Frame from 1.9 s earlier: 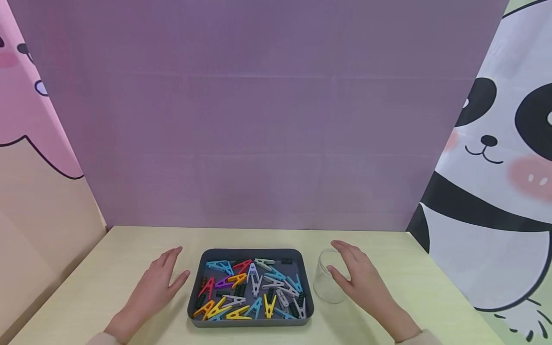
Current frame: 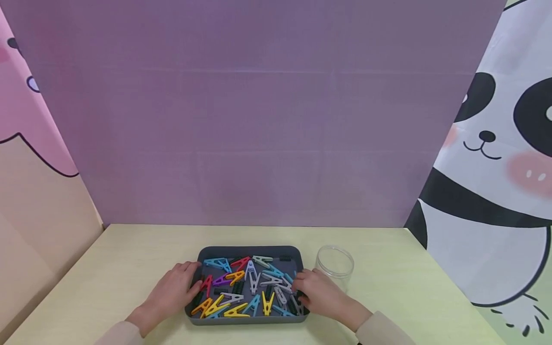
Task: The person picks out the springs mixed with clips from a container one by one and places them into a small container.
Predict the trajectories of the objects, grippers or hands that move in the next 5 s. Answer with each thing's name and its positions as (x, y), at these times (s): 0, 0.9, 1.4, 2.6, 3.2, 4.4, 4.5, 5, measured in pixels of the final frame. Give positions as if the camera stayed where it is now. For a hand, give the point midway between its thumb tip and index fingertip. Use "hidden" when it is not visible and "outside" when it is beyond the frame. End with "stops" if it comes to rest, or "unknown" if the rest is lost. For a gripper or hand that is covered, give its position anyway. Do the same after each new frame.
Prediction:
small black spring: hidden hidden hidden hidden (296, 289) (328, 253) (330, 254) (329, 261)
right hand: (306, 290) (308, 293) (307, 293) (306, 295) (304, 289) (336, 254) (337, 255) (339, 258)

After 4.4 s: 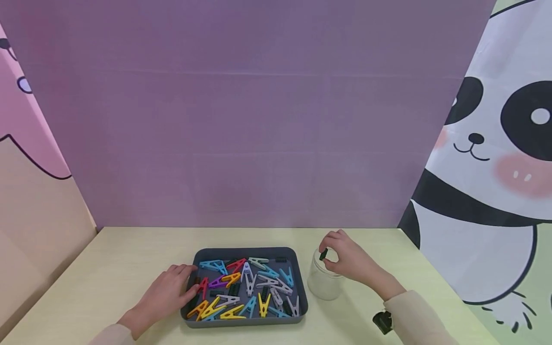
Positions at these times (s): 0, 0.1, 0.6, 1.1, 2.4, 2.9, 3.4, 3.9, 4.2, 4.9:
small black spring: (323, 254) (325, 255) (325, 261) (315, 272) stops
right hand: (331, 254) (333, 255) (334, 258) (332, 259) (302, 279) (298, 292) (297, 297) stops

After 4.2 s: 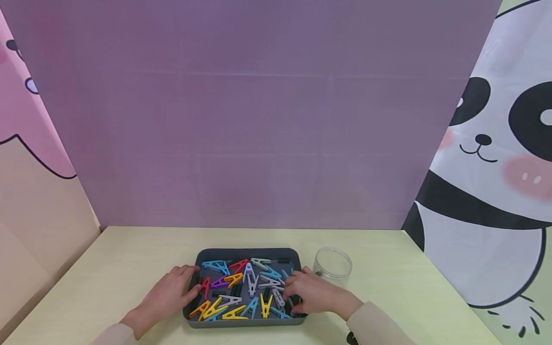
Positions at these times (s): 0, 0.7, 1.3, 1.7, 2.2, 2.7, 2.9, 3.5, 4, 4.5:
right hand: (298, 303) (299, 303) (298, 302) (298, 302) (300, 302) (299, 301) (301, 301) (303, 305) (306, 308) (311, 311)

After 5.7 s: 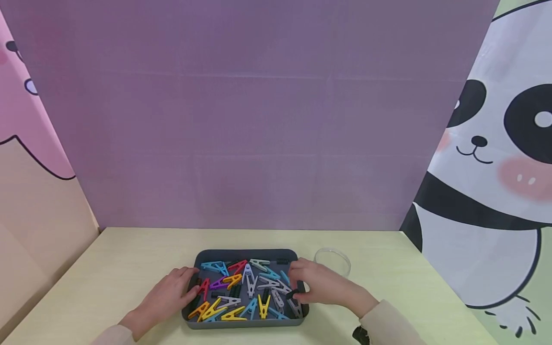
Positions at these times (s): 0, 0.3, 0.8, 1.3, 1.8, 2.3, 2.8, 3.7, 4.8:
small black spring: (292, 293) (297, 277) (318, 257) (326, 266) (334, 277) stops
right hand: (304, 289) (310, 273) (331, 254) (337, 262) (335, 266) (334, 264) (321, 253) (284, 283) (275, 290)

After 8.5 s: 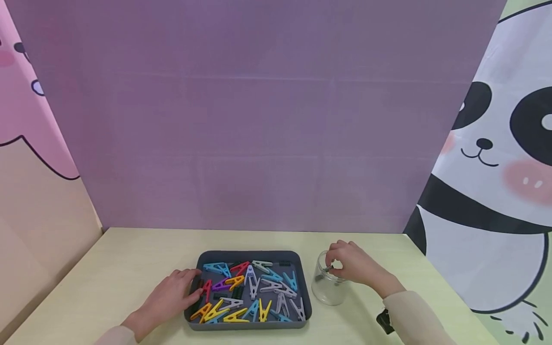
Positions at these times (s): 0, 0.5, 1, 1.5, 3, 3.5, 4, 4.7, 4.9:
right hand: (339, 266) (337, 267) (337, 266) (331, 255) (293, 258) stops

